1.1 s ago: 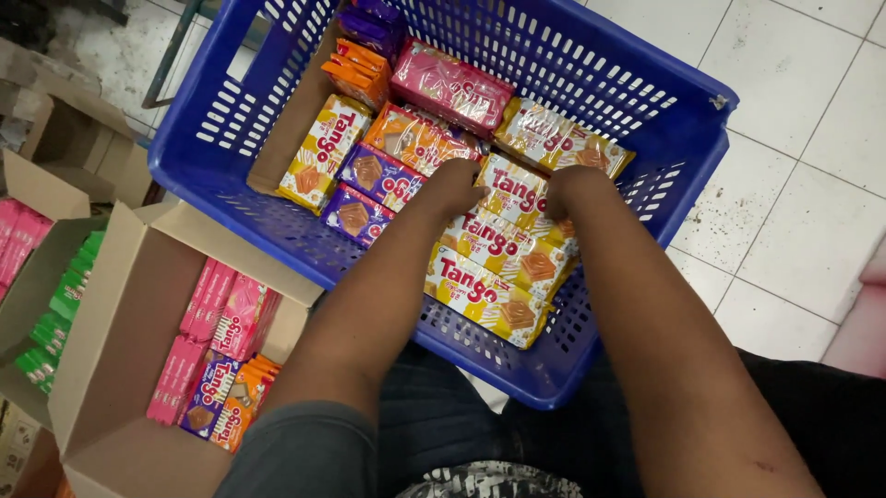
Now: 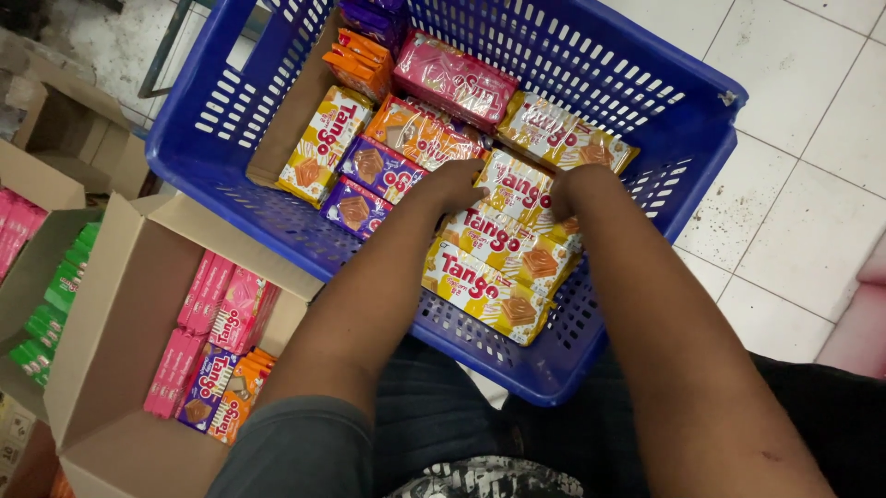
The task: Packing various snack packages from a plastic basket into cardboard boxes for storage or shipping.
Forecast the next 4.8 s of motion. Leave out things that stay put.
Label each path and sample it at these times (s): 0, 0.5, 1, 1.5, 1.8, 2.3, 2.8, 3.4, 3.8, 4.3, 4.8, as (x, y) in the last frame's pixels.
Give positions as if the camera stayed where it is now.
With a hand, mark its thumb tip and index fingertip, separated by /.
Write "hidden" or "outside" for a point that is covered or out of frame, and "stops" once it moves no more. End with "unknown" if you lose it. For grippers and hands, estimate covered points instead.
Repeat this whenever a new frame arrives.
stack of orange Tango wafer packs: hidden (261, 424) (261, 424) (261, 424) (265, 422) (269, 390) (246, 394) (194, 398) (356, 406) (505, 239) (566, 111)
yellow and white Tango wafer pack: (526, 192) (501, 201) (534, 186) stops
left hand: (487, 190)/(483, 171) (499, 199)/(491, 162) (233, 406)/(222, 391) (267, 390)/(264, 385) (263, 413)/(240, 434) (271, 405)/(261, 425) (245, 410)/(257, 411) (223, 437)/(216, 411) (278, 464)/(299, 371) (513, 235)/(457, 197) (517, 97)/(473, 77)
right hand: (559, 221)/(567, 190) (516, 232)/(481, 172) (398, 290)/(376, 301) (258, 372)/(244, 366) (257, 370)/(248, 373) (245, 368)/(236, 375) (258, 358)/(248, 363) (243, 352)/(248, 321) (354, 391)/(370, 300) (520, 298)/(551, 200) (560, 160)/(582, 95)

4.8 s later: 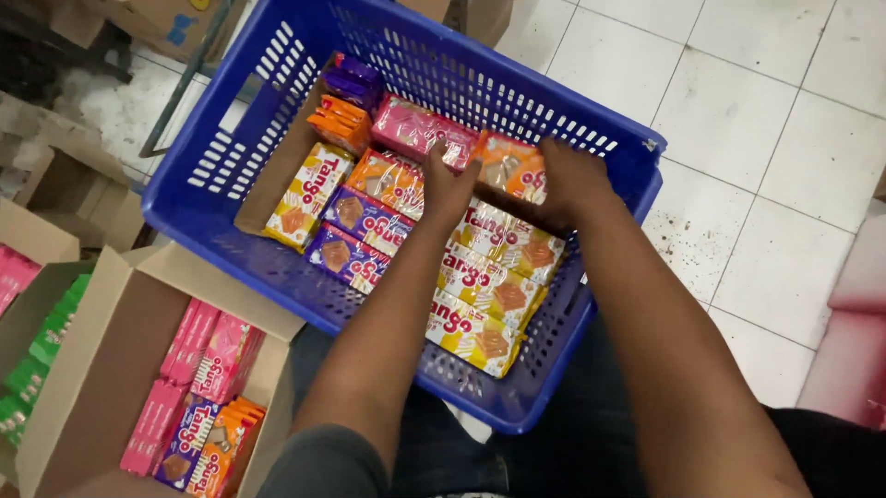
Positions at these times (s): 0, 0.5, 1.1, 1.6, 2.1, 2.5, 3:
stack of orange Tango wafer packs: (526, 173) (540, 176) (544, 177) (550, 178) (547, 176) (540, 179) (417, 317)
left hand: (483, 162)/(445, 145) (508, 195)/(489, 158) (502, 200)/(496, 161) (503, 206)/(499, 168) (498, 198)/(487, 159) (507, 198)/(476, 154) (273, 430)/(282, 440)
right hand: (527, 214)/(543, 158) (539, 215)/(556, 164) (545, 209)/(559, 179) (528, 210)/(546, 170) (513, 206)/(533, 160) (517, 196)/(531, 167) (323, 397)/(317, 391)

